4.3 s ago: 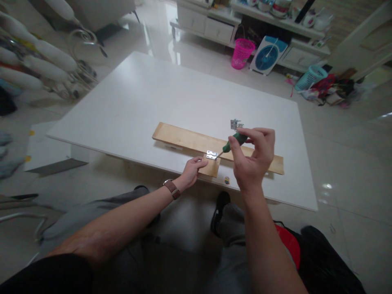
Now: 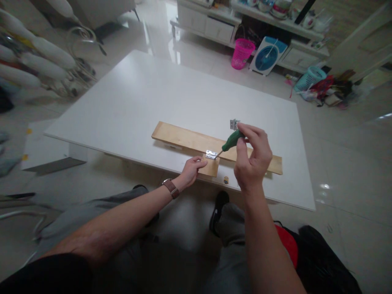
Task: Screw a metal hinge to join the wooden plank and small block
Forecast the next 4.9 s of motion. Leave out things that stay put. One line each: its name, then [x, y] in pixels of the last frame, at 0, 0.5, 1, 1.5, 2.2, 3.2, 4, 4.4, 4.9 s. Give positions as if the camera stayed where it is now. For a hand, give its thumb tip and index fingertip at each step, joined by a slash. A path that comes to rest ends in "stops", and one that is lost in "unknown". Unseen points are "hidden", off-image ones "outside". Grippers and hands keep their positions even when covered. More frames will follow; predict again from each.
green-handled screwdriver: [230, 141] [229, 142] [229, 144] [229, 144] [229, 143] [229, 143] [273, 148] [265, 175] [252, 171]
left hand: [209, 162]/[205, 162] [209, 162]/[204, 162] [209, 162]/[204, 162] [209, 162]/[205, 161] [209, 161]/[205, 162] [209, 162]/[205, 162] [204, 162]/[202, 158] [199, 164]/[197, 159] [209, 155]/[206, 156]
right hand: [239, 139]/[234, 126] [238, 138]/[231, 126] [235, 137]/[232, 129] [234, 138]/[234, 131] [232, 138]/[233, 129] [227, 142]/[233, 131] [275, 150]/[299, 132] [263, 177]/[269, 171] [253, 173]/[255, 170]

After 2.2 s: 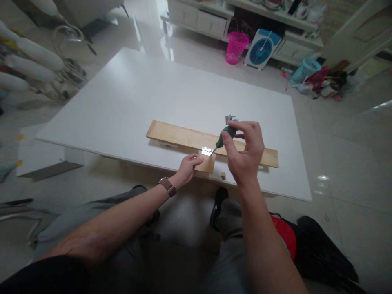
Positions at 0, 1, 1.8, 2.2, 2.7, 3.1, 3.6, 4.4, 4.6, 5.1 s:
green-handled screwdriver: [222, 139] [223, 138] [266, 142] [260, 169] [248, 165] [252, 164] [259, 163] [252, 155] [248, 153] [237, 150]
small metal screw: hidden hidden hidden hidden [201, 154] [199, 150] [204, 153] [212, 160] [208, 159] [195, 159]
left hand: [205, 158]/[201, 159] [206, 159]/[201, 159] [201, 159]/[199, 156] [196, 161]/[194, 157] [205, 151]/[202, 153] [196, 154]/[199, 151] [202, 163]/[204, 161] [210, 169]/[215, 159] [210, 167]/[215, 158] [200, 161]/[199, 166]
right hand: [225, 134]/[226, 124] [220, 138]/[226, 126] [268, 144]/[290, 124] [259, 171]/[264, 164] [249, 168]/[251, 164] [251, 167]/[253, 163] [259, 164]/[270, 155] [261, 152]/[279, 144] [258, 150]/[274, 141] [246, 147]/[263, 139]

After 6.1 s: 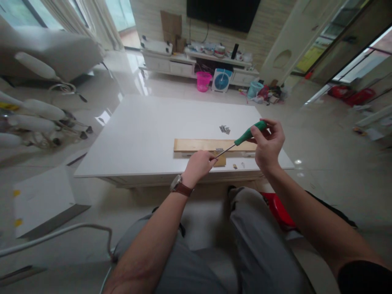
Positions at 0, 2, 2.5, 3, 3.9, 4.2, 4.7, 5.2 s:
green-handled screwdriver: [244, 136] [241, 136] [243, 136] [246, 135] [239, 135] [238, 135] [233, 133] [228, 131]
small metal screw: [213, 158] [227, 142] [230, 143] [233, 143] [222, 144] stops
left hand: [217, 160]/[215, 164] [225, 162]/[216, 160] [216, 161]/[212, 157] unknown
right hand: [250, 128]/[260, 121] [240, 140]/[246, 129] [242, 140]/[248, 129] [245, 138]/[252, 127] [238, 137]/[245, 127] [238, 137]/[245, 127] [232, 134]/[237, 123] [230, 131]/[230, 119]

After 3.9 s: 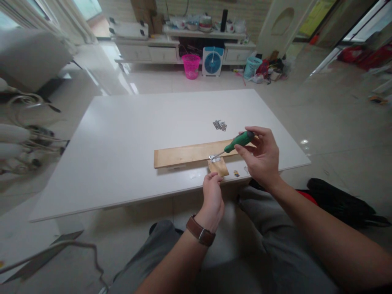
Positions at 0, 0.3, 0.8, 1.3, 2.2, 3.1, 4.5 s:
green-handled screwdriver: [235, 144] [233, 144] [225, 142] [217, 140] stops
right hand: [234, 147]/[243, 131] [233, 147]/[242, 131] [224, 143]/[230, 127] [220, 140]/[218, 122] [222, 138]/[223, 123] [223, 138]/[222, 122] [224, 136]/[228, 123]

